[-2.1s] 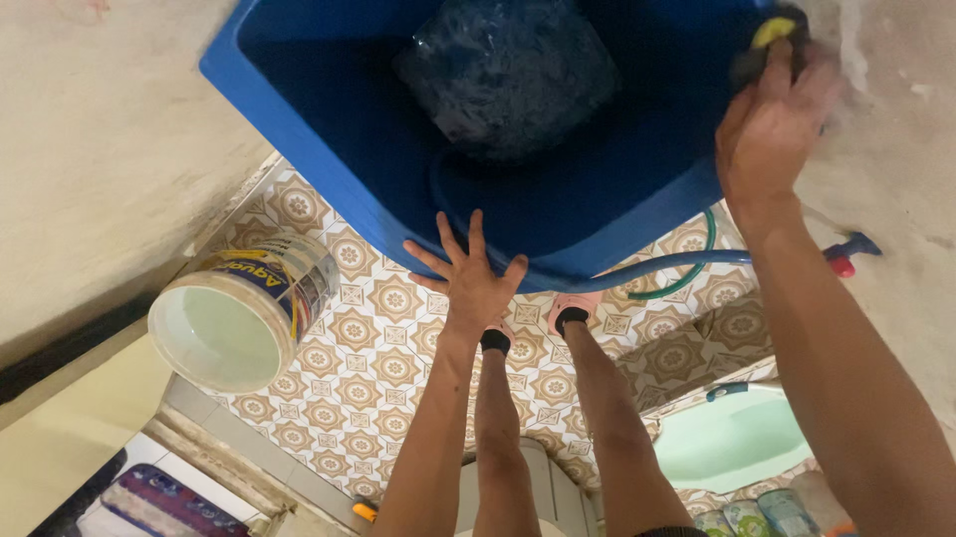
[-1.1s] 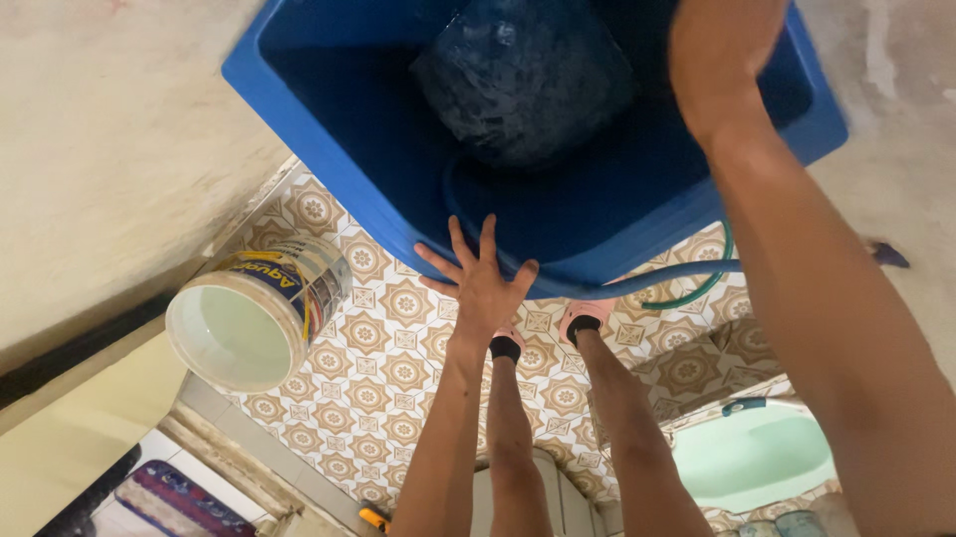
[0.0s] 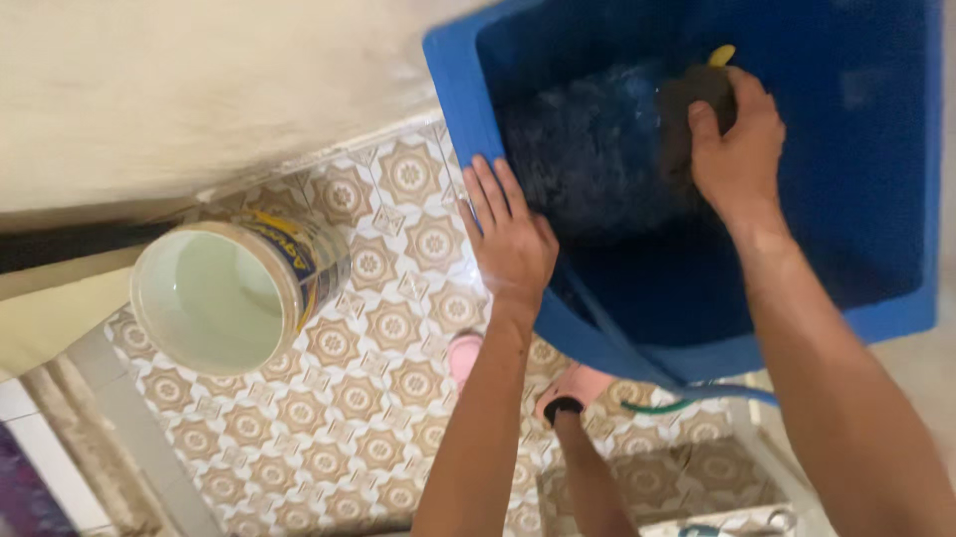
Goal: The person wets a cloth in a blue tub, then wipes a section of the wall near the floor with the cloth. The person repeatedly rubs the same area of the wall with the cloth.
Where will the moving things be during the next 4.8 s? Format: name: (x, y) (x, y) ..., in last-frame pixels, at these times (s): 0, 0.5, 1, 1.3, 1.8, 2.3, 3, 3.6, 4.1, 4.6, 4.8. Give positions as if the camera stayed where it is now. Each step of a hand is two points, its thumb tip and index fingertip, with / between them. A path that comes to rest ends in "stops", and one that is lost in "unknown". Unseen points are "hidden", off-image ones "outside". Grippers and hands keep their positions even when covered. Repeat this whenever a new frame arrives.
dark gray and yellow cloth: (702, 104) (709, 32) outside (540, 25) (457, 50) (491, 144) (630, 350) (614, 302) (473, 193) (590, 291) (613, 311)
left hand: (534, 215)/(495, 159) (546, 224)/(508, 177) (557, 218)/(517, 169) (561, 208)/(519, 164) (539, 196)/(501, 166) (446, 213)/(449, 193) (462, 358)/(470, 348) (473, 408)/(469, 390) (433, 404)/(437, 394) (433, 402)/(435, 390) (441, 401)/(442, 388)
right hand: (706, 109)/(729, 73) outside outside (533, 23)/(557, 6) (465, 88)/(452, 50) (506, 172)/(492, 145) (624, 368)/(624, 340) (611, 321)/(604, 296) (480, 217)/(466, 202) (592, 304)/(578, 290) (622, 328)/(611, 310)

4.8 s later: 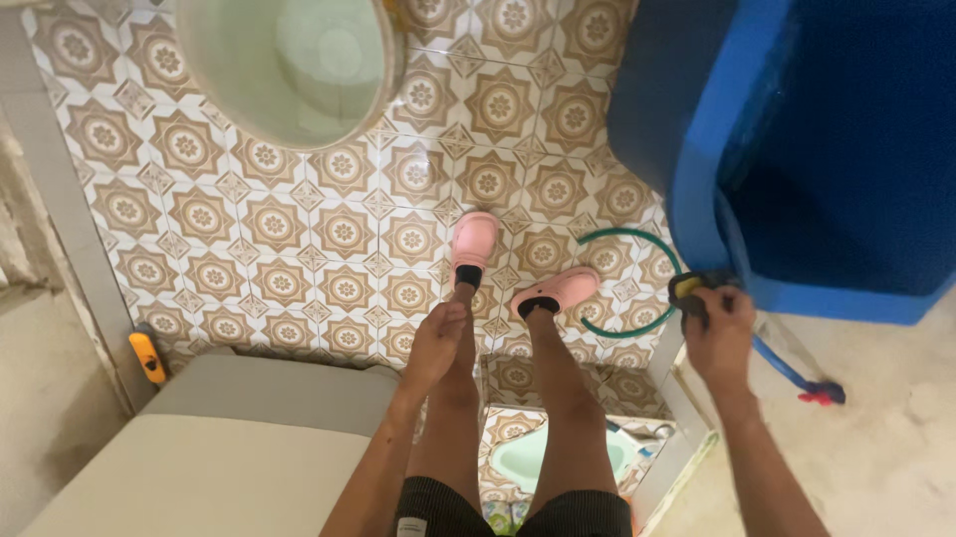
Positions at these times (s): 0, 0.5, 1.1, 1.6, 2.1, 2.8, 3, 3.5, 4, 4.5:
dark gray and yellow cloth: (699, 294) (848, 300) (745, 288) (764, 310) (909, 348) (773, 342) (743, 341) (732, 322) (772, 331) (711, 262)
blue hose: (742, 283) (742, 283) (742, 283) (742, 283) (742, 283) (742, 283) (724, 329) (761, 336) (781, 339) (736, 331)
left hand: (456, 323)/(459, 309) (528, 337)/(532, 321) (753, 251)/(734, 233) (734, 244)/(716, 222) (732, 251)/(714, 224) (761, 279)/(755, 236) (790, 284)/(782, 269) (840, 286)/(829, 274) (847, 285)/(833, 272) (789, 257)/(767, 256)
right hand: (699, 313)/(701, 292) (833, 311)/(857, 291) (739, 309)/(755, 277) (752, 335)/(759, 315) (880, 362)/(906, 337) (741, 369)/(774, 343) (714, 359)/(747, 335) (718, 341)/(739, 328) (741, 343)/(775, 319) (706, 298)/(724, 275)

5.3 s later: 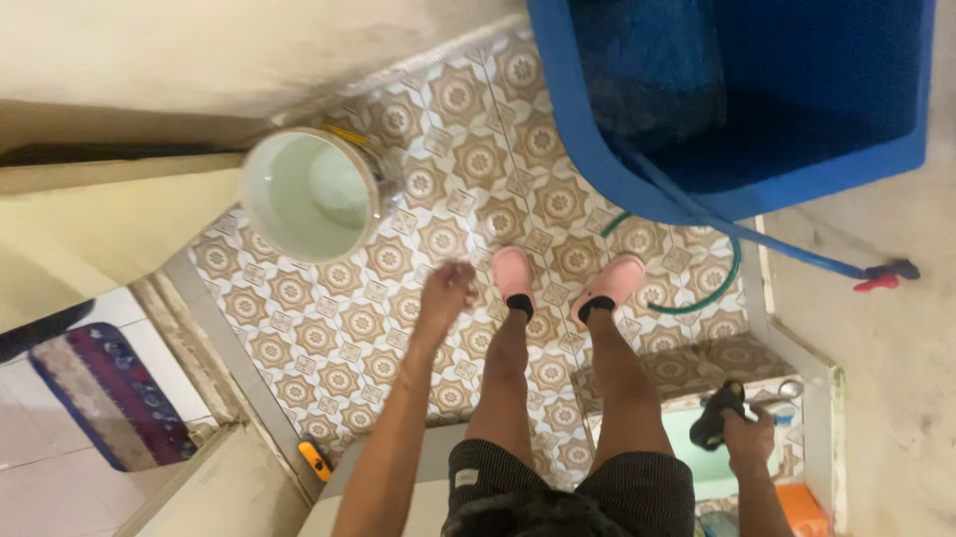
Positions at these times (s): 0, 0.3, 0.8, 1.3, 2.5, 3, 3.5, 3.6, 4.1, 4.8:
dark gray and yellow cloth: (719, 416) (708, 455) outside outside outside outside outside outside outside outside
left hand: (471, 271)/(473, 269) (498, 400)/(491, 379) outside outside outside outside outside outside outside outside
right hand: (720, 400)/(752, 394) (716, 446)/(738, 436) outside outside outside outside outside outside outside outside

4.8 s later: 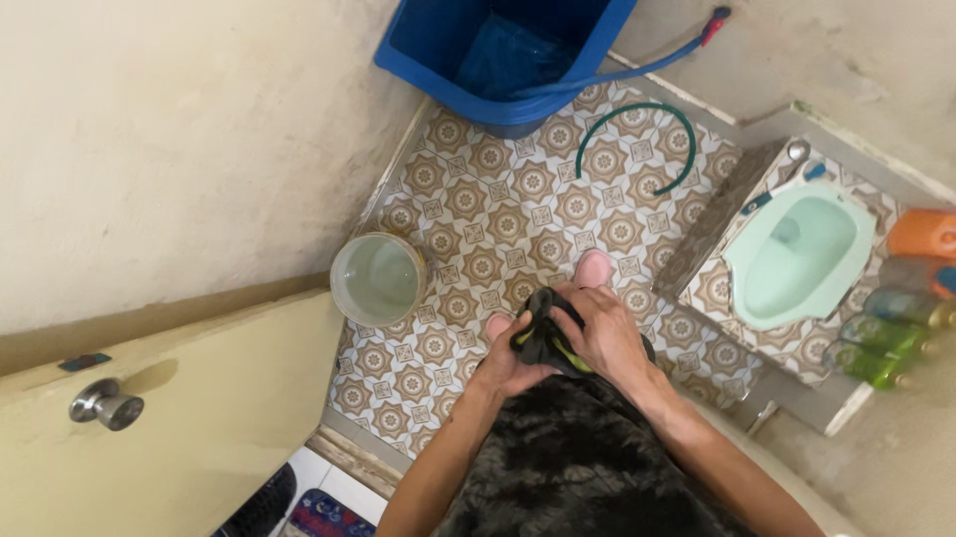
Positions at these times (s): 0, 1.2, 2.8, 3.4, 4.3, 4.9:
dark gray and yellow cloth: (550, 333) (631, 229) (527, 145) (540, 147) (589, 66) outside
left hand: (527, 312)/(563, 306) (625, 252)/(617, 190) unknown
right hand: (553, 313)/(557, 295) (670, 221)/(631, 197) (527, 136)/(524, 111) (544, 135)/(542, 112) (599, 43)/(586, 45) outside

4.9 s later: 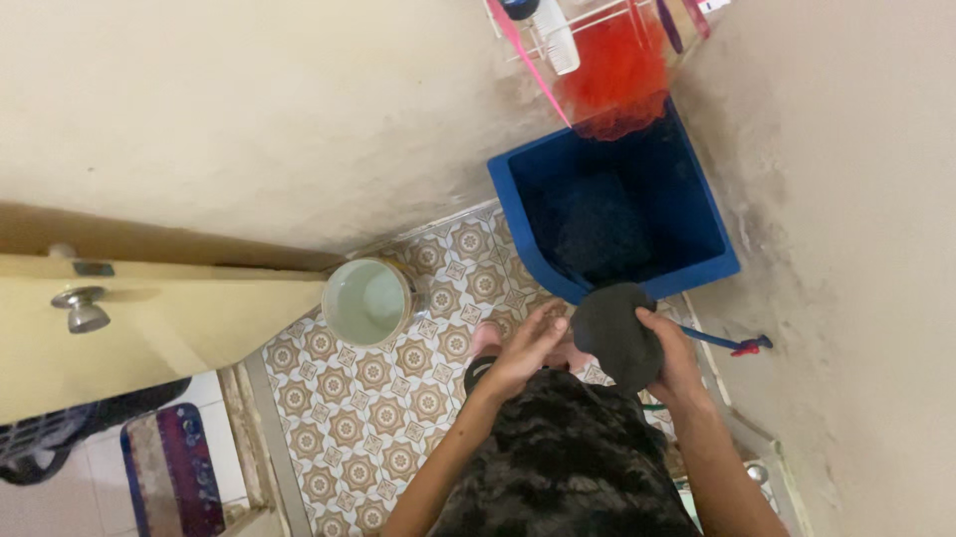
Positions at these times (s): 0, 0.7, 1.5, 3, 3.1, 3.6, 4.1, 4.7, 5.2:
dark gray and yellow cloth: (617, 334) (555, 331) (430, 174) (363, 45) (309, 78) (393, 166) (421, 52) (356, 175) (364, 214)
left hand: (559, 320)/(561, 303) (530, 312)/(531, 299) (340, 264)/(342, 253) (319, 277)/(328, 270) (321, 276)/(331, 272) (319, 280)/(329, 273) (305, 269)/(325, 270) (308, 277)/(326, 276) (289, 235)/(321, 225)
right hand: (644, 312)/(618, 308) (619, 303)/(591, 306) (430, 175)/(446, 143) (370, 67)/(386, 29) (300, 95)/(312, 71) (405, 176)/(406, 158) (429, 79)/(427, 58) (357, 172)/(359, 159) (373, 214)/(368, 184)

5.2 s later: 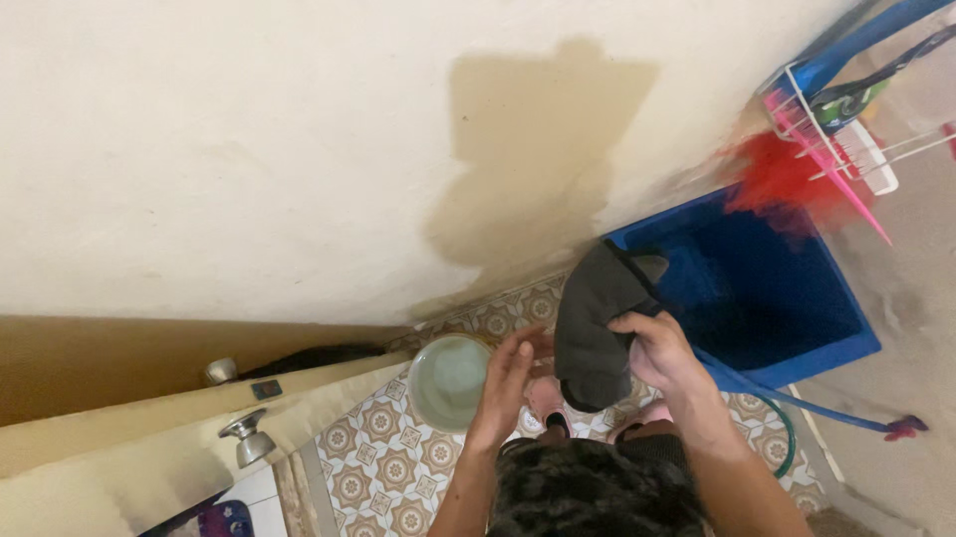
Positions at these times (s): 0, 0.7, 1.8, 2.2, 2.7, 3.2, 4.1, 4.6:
dark gray and yellow cloth: (600, 324) (617, 342) (632, 365) (619, 389) (605, 355) (820, 87) (563, 258) outside
left hand: (527, 347)/(543, 330) (609, 370)/(599, 334) (625, 392)/(614, 348) (585, 403)/(587, 367) (580, 360)/(560, 328) (526, 370)/(512, 347) (526, 372)/(519, 351) (533, 374)/(525, 351)
right hand: (617, 326)/(600, 289) (636, 324)/(632, 330) (679, 286)/(623, 280) (653, 331)/(615, 347) (623, 363)/(595, 323) (773, 128)/(883, 54) (576, 262)/(562, 219) (790, 5)/outside

